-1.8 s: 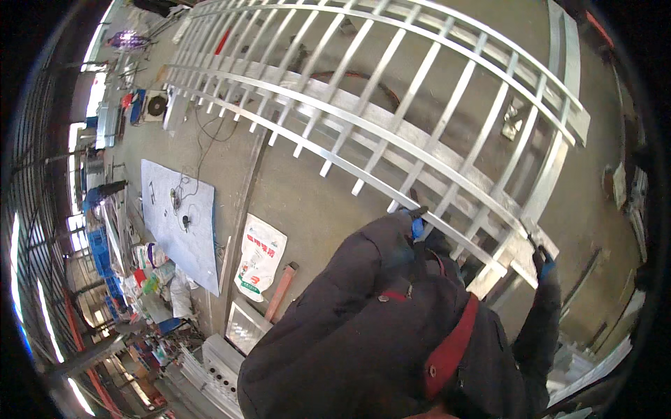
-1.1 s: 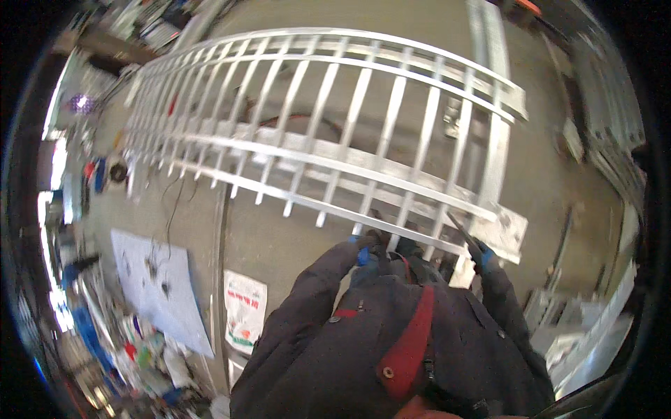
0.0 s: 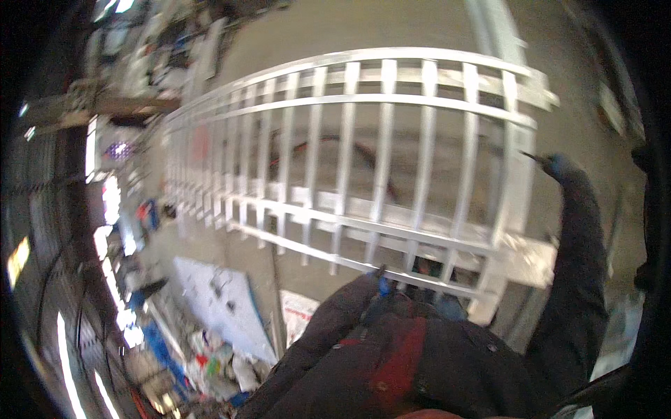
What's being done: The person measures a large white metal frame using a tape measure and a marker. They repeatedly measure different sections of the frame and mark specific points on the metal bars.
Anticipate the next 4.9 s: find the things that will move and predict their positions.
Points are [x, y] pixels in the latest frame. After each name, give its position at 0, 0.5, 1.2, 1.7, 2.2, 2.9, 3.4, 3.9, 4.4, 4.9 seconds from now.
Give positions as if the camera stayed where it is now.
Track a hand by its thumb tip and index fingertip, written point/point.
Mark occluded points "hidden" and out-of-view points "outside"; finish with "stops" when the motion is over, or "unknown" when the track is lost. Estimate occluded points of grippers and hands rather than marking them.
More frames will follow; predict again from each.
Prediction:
blue tape measure: hidden hidden [376, 292] [376, 290] [378, 288] [381, 284] [372, 278] [365, 268] [367, 296] [368, 309]
slim dark metal hand tool: [536, 158] [528, 136] [554, 121] [542, 119] [547, 128] [550, 124] [514, 328] [453, 366] [462, 350] [468, 354]
right hand: [539, 162]/[547, 170] [536, 136]/[543, 141] [563, 134]/[567, 131] [550, 133]/[555, 126] [552, 142]/[555, 138] [548, 141]/[554, 133] [505, 335]/[514, 334] [446, 368]/[449, 369] [456, 337]/[460, 338] [457, 338]/[458, 339]

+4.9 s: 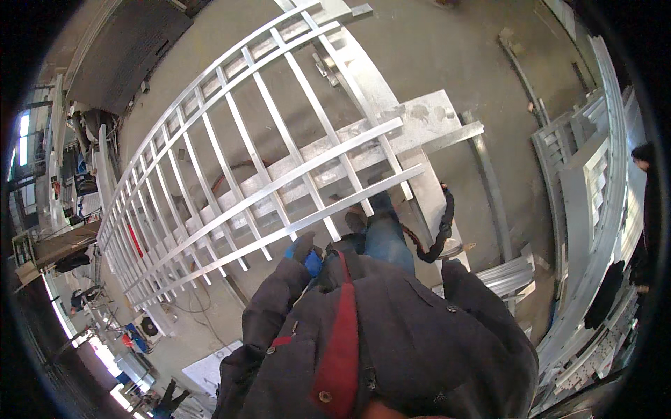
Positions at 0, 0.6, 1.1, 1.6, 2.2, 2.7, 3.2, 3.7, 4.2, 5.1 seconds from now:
blue tape measure: [312, 263] [335, 252] [324, 257] hidden hidden hidden hidden hidden hidden [314, 282]
left hand: [312, 238]/[316, 236] [339, 245]/[335, 226] [327, 255]/[323, 238] [348, 238]/[341, 227] [349, 237]/[341, 229] [349, 234]/[340, 227] [343, 229]/[338, 230] [345, 230]/[339, 232] [338, 236]/[334, 239] [314, 254]/[322, 248]
right hand: [439, 246]/[441, 247] [366, 202]/[375, 195] [387, 187]/[395, 183] [349, 70]/[364, 61] [340, 68]/[352, 62] [342, 69]/[353, 63] [353, 68]/[362, 66] [428, 155]/[430, 156] [418, 193]/[422, 192] [304, 275]/[311, 264]

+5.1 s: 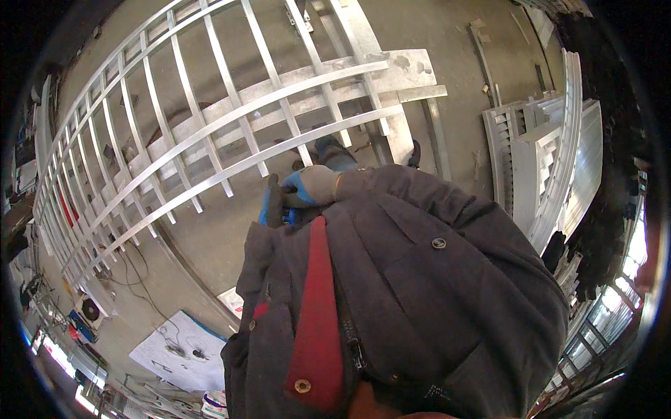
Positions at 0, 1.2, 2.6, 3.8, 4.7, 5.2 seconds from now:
blue tape measure: [289, 215] [289, 184] [260, 220] [253, 252] [239, 269] [217, 304]
left hand: [288, 183]/[293, 180] [293, 181]/[295, 190] [263, 213]/[267, 218] [256, 246]/[260, 252] [239, 260]/[244, 256] [218, 294]/[226, 294]
right hand: [284, 202]/[288, 192] [319, 99]/[322, 108] [353, 139]/[356, 140] [298, 196]/[304, 188] [226, 211]/[237, 212] [306, 23]/[303, 30]

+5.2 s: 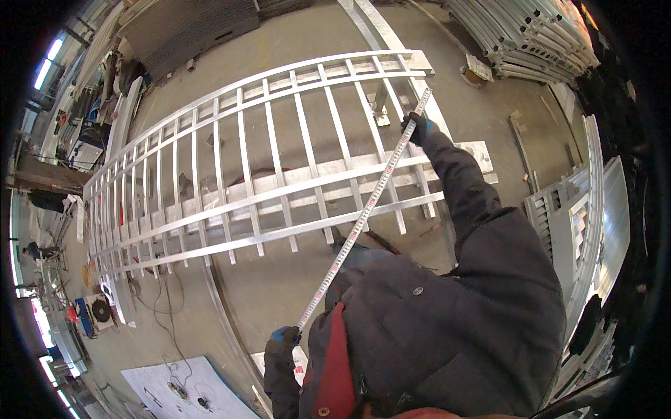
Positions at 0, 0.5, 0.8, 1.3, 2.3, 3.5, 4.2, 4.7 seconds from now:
blue tape measure: [295, 334] [316, 222] [306, 216] [303, 212] [301, 212] [215, 302] [146, 310] [121, 298]
left hand: [295, 327]/[299, 332] [321, 209]/[322, 221] [315, 200]/[314, 210] [312, 200]/[308, 208] [312, 203]/[305, 210] [222, 303]/[219, 297] [149, 313]/[149, 307] [122, 301]/[123, 295]
right hand: [409, 113]/[406, 118] [345, 152]/[337, 159] [352, 132]/[345, 138] [349, 130]/[342, 136] [349, 133]/[339, 139] [281, 269]/[287, 272] [177, 296]/[186, 295] [154, 286]/[160, 285]

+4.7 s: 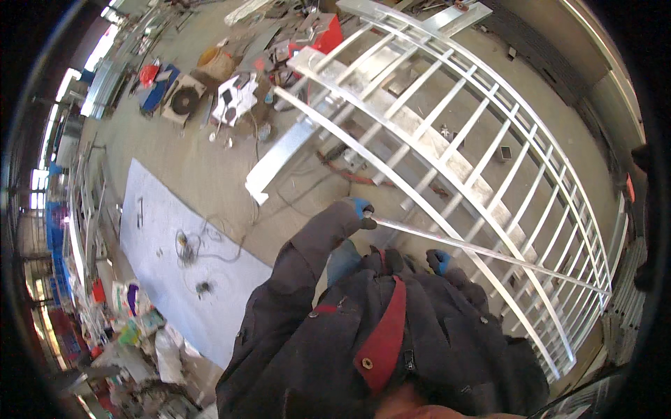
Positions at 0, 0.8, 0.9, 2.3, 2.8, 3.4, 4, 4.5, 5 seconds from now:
blue tape measure: [366, 216] [288, 128] [283, 120] [273, 93] hidden hidden hidden hidden hidden
left hand: [372, 228]/[369, 212] [292, 132]/[293, 125] [288, 123]/[289, 117] [276, 90]/[276, 86] stops
right hand: [427, 257]/[426, 257] [368, 185]/[372, 188] [364, 172]/[368, 177] [322, 115]/[323, 113] [322, 118]/[322, 116] [318, 120]/[319, 118] [321, 123]/[330, 116] stops

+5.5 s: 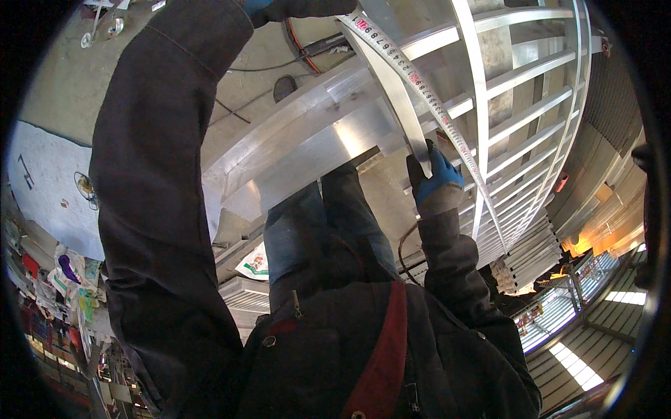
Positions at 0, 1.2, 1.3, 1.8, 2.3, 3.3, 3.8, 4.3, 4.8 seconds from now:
blue tape measure: hidden hidden hidden hidden hidden hidden hidden [343, 203] [397, 274]
left hand: [347, 6]/outside [347, 6]/outside [346, 3]/outside outside outside outside outside [372, 206]/[369, 157] [399, 285]/[399, 266]
right hand: [415, 159]/[428, 141] [413, 158]/[427, 141] [413, 158]/[427, 141] [412, 157]/[426, 138] [413, 158]/[427, 138] [413, 158]/[427, 138] [412, 159]/[429, 140] [399, 226]/[376, 213] [405, 266]/[399, 261]

